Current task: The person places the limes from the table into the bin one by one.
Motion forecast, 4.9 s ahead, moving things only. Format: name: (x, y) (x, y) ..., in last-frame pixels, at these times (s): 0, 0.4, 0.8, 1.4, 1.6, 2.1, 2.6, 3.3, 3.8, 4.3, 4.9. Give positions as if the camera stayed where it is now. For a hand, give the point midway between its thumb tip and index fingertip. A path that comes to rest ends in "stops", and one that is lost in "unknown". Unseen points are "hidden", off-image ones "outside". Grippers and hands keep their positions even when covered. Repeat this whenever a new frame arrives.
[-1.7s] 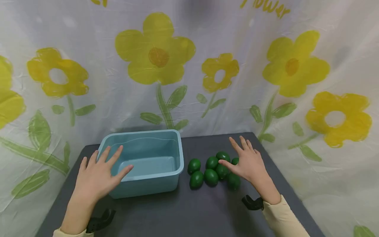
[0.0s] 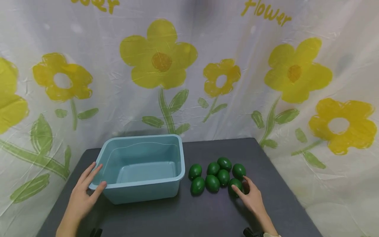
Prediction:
green lime: (235, 187) (235, 187) (235, 186) (236, 186) (237, 183) (238, 171) (234, 164) (213, 165) (201, 157) (194, 155) (181, 153)
right hand: (235, 180) (232, 185) (231, 185) (233, 184) (234, 181) (235, 171) (230, 164) (208, 164) (198, 157) (191, 154) (177, 152)

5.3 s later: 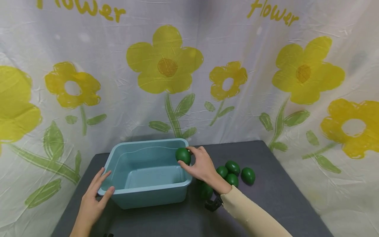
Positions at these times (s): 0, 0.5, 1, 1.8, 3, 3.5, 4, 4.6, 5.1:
green lime: (183, 156) (177, 162) (164, 183) hidden hidden hidden hidden hidden hidden
green lime: (248, 176) (248, 176) (248, 176) (248, 176) (248, 176) (249, 173) (249, 174) (250, 174) (249, 168)
right hand: (178, 154) (172, 162) (172, 161) (199, 147) (240, 159) (241, 167) (242, 171) (244, 171) (242, 166)

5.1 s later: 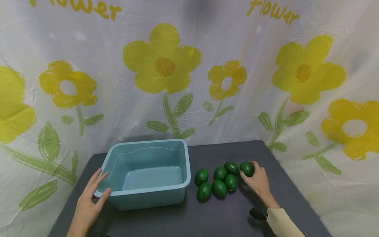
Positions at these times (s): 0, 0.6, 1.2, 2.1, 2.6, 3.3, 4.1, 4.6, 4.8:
green lime: (247, 169) (239, 155) (233, 150) (208, 152) (186, 153) (170, 159) (174, 183) stops
right hand: (241, 166) (235, 153) (227, 147) (204, 149) (181, 149) (166, 158) (164, 166) (169, 158) (176, 150)

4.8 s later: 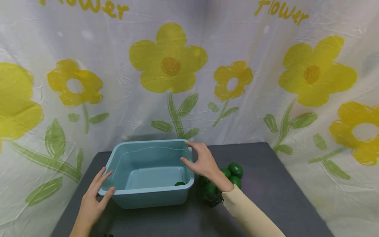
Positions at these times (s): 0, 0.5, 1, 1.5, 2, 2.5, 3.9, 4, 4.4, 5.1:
green lime: (236, 170) (236, 170) (236, 170) (236, 170) (236, 168) (236, 168) (231, 154) (229, 152) (223, 141) (197, 137)
right hand: (180, 150) (207, 141) (231, 149) (235, 162) (232, 166) (231, 167) (227, 152) (225, 150) (220, 139) (194, 136)

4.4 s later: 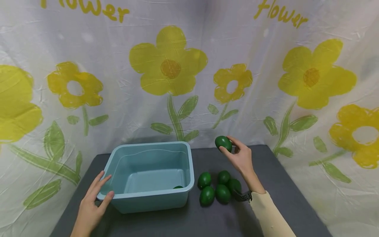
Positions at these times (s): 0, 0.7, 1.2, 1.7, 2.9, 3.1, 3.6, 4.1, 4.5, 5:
green lime: (223, 144) (197, 139) (181, 156) (176, 168) (178, 174) stops
right hand: (220, 142) (193, 138) (175, 155) (170, 168) (171, 162) (175, 159) (200, 147) (224, 153) (227, 163) (224, 175)

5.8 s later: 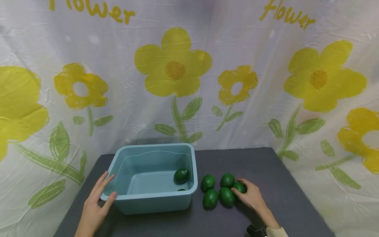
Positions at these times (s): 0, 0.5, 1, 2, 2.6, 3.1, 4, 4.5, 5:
green lime: (239, 188) (239, 190) (240, 188) (238, 168) (235, 160) (230, 156) (204, 150) (188, 153) (180, 161)
right hand: (230, 183) (233, 188) (234, 186) (234, 165) (230, 158) (224, 154) (199, 149) (183, 152) (176, 160)

